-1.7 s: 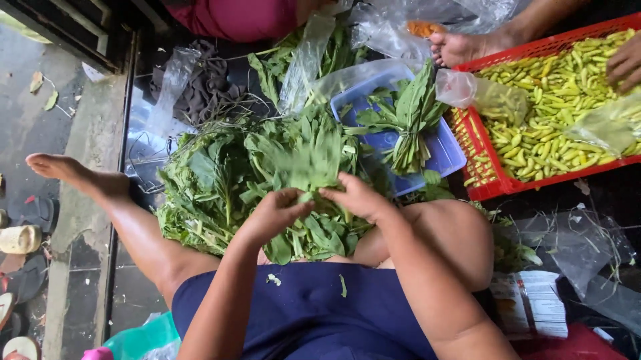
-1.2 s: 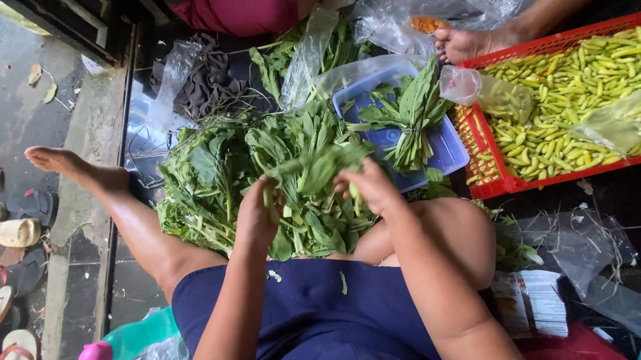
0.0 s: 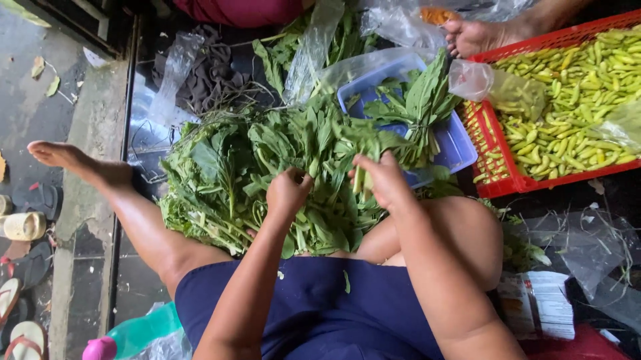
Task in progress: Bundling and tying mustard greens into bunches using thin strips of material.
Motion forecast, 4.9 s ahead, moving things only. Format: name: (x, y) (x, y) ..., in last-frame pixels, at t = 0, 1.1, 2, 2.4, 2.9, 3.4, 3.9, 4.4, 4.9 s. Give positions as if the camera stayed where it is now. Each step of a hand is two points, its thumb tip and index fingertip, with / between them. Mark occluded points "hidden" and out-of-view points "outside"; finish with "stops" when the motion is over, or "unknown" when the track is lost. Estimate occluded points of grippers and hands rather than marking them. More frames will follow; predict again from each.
bunch of mustard greens: (367, 148) (394, 218) (339, 226) (336, 222) (324, 227) (320, 231) (320, 240) (443, 244) (447, 256)
thin tying strip: hidden hidden hidden outside (635, 200) outside (432, 272) (471, 309) (439, 284)
left hand: (307, 177)/(304, 177) (387, 227)/(390, 231) (355, 248)/(359, 241) (355, 241)/(360, 232) (339, 241)/(347, 234) (341, 248)/(348, 237) (375, 295)/(388, 294) (442, 310)/(440, 261) (428, 286)/(417, 268)
right hand: (357, 156)/(369, 154) (371, 294)/(381, 255) (614, 213)/(626, 210) outside (632, 212)/(631, 212) outside (452, 249)/(451, 244) (457, 293)/(455, 285) (450, 298)/(446, 293)

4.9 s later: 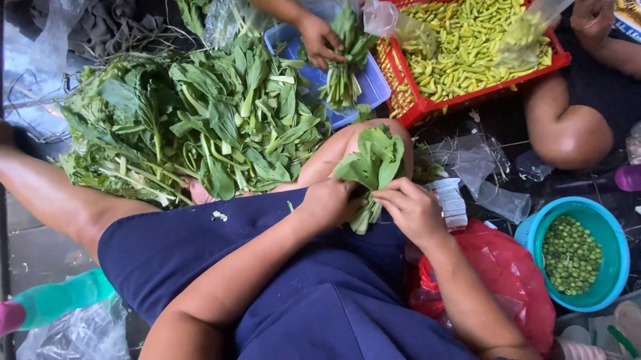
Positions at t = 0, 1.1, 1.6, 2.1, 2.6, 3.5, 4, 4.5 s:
bunch of mustard greens: (373, 170) (372, 169) (371, 169) (371, 168) (373, 167) (374, 164) (346, 56) (347, 74)
thin tying strip: (369, 195) (372, 193) (367, 191) (376, 206) (367, 191) (371, 190) (354, 66) (352, 79)
left hand: (360, 204)/(348, 193) (365, 184)/(369, 192) (371, 200)/(374, 194) (373, 202)/(373, 192) (375, 200)/(377, 196) (361, 212)/(368, 190) (265, 149)/(263, 134) (256, 121)/(246, 120)
right hand: (379, 197)/(376, 193) (381, 196)/(379, 191) (377, 196)/(371, 190) (379, 202)/(383, 181) (379, 188)/(378, 195) (371, 185)/(376, 167) (355, 73)/(379, 63) (289, 153)/(284, 140)

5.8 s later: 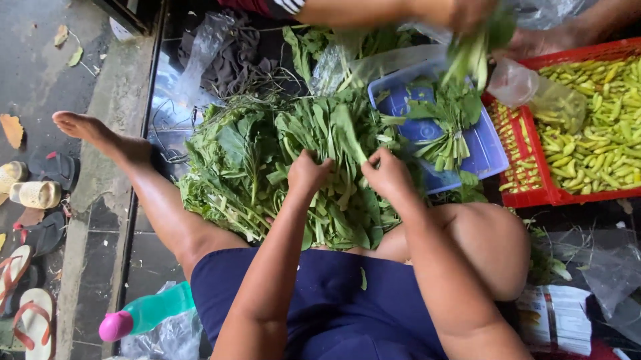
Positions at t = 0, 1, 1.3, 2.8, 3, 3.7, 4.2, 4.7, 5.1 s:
bunch of mustard greens: (349, 135) (341, 165) (346, 166) (355, 220) (350, 227) (432, 266) (429, 266) (409, 265) (248, 282)
thin tying strip: hidden hidden hidden hidden hidden hidden outside outside (547, 298)
left hand: (329, 160)/(314, 158) (335, 163)/(323, 166) (334, 186)/(328, 184) (325, 229)/(371, 233) (343, 238)/(360, 243) (426, 276)/(430, 285) (426, 278)/(430, 288) (406, 282)/(421, 266) (269, 337)/(222, 278)
right hand: (364, 168)/(372, 167) (343, 173)/(361, 161) (357, 177)/(374, 153) (366, 245)/(379, 219) (332, 295)/(343, 268) outside outside outside (569, 319)/(573, 315)

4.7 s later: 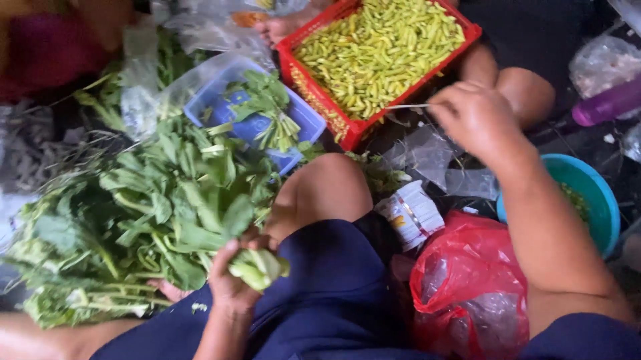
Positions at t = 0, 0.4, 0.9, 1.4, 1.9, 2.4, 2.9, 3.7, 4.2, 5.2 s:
bunch of mustard greens: (232, 230) (10, 302) (324, 217) (313, 219) (302, 227) (302, 223) (306, 226) (302, 224) (295, 229) (241, 163)
thin tying strip: (409, 106) (284, 185) (266, 262) (301, 239) (285, 248) (304, 247) (313, 249) (323, 272) (317, 249) (275, 170)
left hand: (235, 244)/(246, 226) (59, 347)/outside (344, 258)/(302, 218) (298, 255)/(308, 238) (275, 256)/(263, 255) (315, 263)/(315, 253) (324, 261)/(317, 259) (311, 269)/(310, 265) (303, 280)/(310, 268) (254, 224)/(242, 187)
right hand: (436, 107)/(439, 104) (300, 191)/(299, 187) (353, 251)/(354, 246) (315, 254)/(304, 247) (309, 253)/(304, 240) (322, 247)/(315, 225) (325, 246)/(321, 242) (328, 238)/(318, 239) (329, 242)/(322, 242) (261, 193)/(279, 147)

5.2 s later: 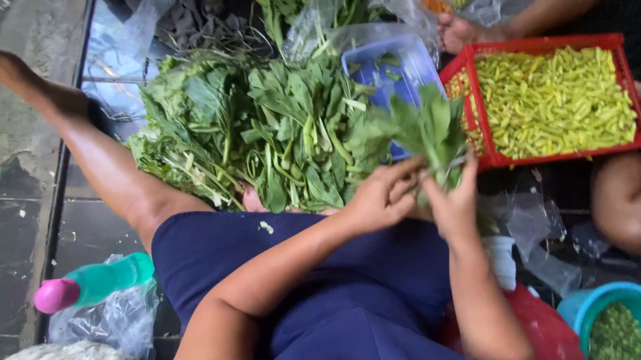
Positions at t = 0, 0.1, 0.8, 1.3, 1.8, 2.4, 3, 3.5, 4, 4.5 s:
bunch of mustard greens: (431, 140) (434, 99) (411, 91) (411, 91) (411, 91) (411, 91) (411, 91) hidden hidden hidden
bunch of mustard greens: hidden hidden hidden hidden (311, 112) (300, 114) (296, 106) (309, 102) (315, 103) (359, 153)
thin tying strip: (451, 163) (457, 124) (399, 110) (399, 110) (399, 110) (399, 110) hidden hidden hidden hidden
left hand: (409, 197)/(420, 160) (394, 170)/(395, 128) (319, 142)/(306, 141) (344, 193)/(338, 166) (336, 205)/(335, 190) (282, 148)/(269, 139) (271, 152)/(265, 137) (272, 151)/(271, 140) (284, 151)/(289, 148) (351, 147)/(367, 152)
right hand: (414, 174)/(457, 145) (424, 133)/(468, 106) (324, 144)/(336, 144) (307, 151)/(331, 140) (319, 151)/(333, 143) (337, 142)/(365, 124) (285, 140)/(312, 129) (308, 142)/(327, 117) (332, 124)/(336, 110) (349, 220)/(381, 185)

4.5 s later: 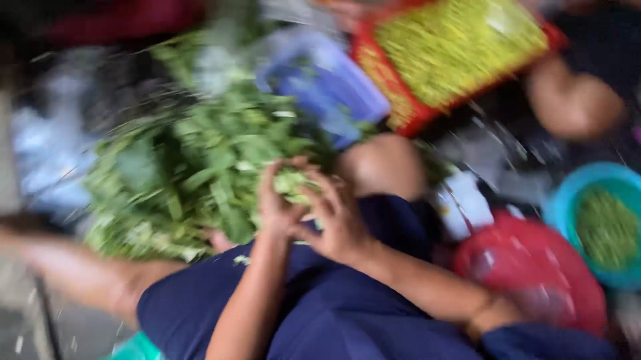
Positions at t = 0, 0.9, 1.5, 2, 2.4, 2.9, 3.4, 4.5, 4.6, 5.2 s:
bunch of mustard greens: (270, 165) (280, 199) (266, 207) (217, 200) (385, 190) (382, 202) (377, 200) (382, 200) stops
thin tying strip: hidden (519, 172) (541, 130) (387, 175) (344, 217) (363, 213) (366, 209) (385, 223) (384, 225) (390, 217)
left hand: (274, 159)/(293, 156) (285, 218)/(294, 217) (280, 231)/(287, 216) (278, 238)/(283, 243) (403, 234)/(365, 197) (352, 228)/(341, 202) (358, 212)/(363, 208) (381, 223)/(384, 220) (381, 227)/(384, 222) (391, 234)/(393, 229)
right hand: (285, 230)/(297, 187) (519, 181)/(529, 192) (538, 139)/(536, 137) (409, 167)/(411, 162) (396, 223)/(397, 218) (378, 223)/(373, 214) (380, 222)/(376, 209) (382, 232)/(387, 230) (388, 226)/(397, 226) (396, 215)/(387, 213)

